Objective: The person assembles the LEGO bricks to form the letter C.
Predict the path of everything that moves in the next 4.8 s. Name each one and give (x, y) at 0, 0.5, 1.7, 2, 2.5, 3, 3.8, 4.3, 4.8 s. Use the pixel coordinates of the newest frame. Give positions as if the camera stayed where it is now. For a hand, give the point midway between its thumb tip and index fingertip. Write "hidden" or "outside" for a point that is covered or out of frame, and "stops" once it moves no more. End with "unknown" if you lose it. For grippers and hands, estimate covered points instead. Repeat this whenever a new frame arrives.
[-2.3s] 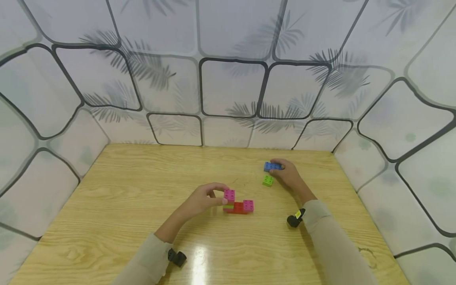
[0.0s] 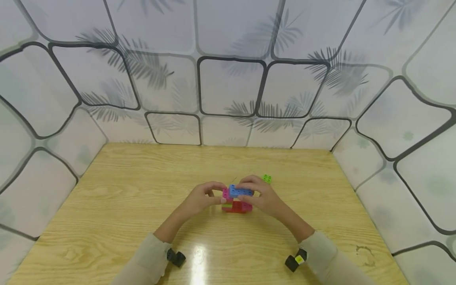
right hand: (237, 194) (237, 195) (236, 191) (233, 193) (233, 191) (256, 177) (266, 177) (266, 178) (264, 181)

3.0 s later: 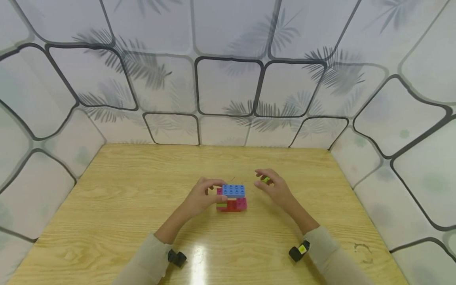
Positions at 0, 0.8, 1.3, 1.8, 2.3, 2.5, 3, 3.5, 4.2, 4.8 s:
small lime green LEGO brick: (266, 180) (265, 178) (264, 179) (263, 181) (254, 187) (251, 191) (249, 194) stops
right hand: (254, 177) (264, 177) (264, 177) (263, 180) (253, 186) (249, 190) (247, 193) stops

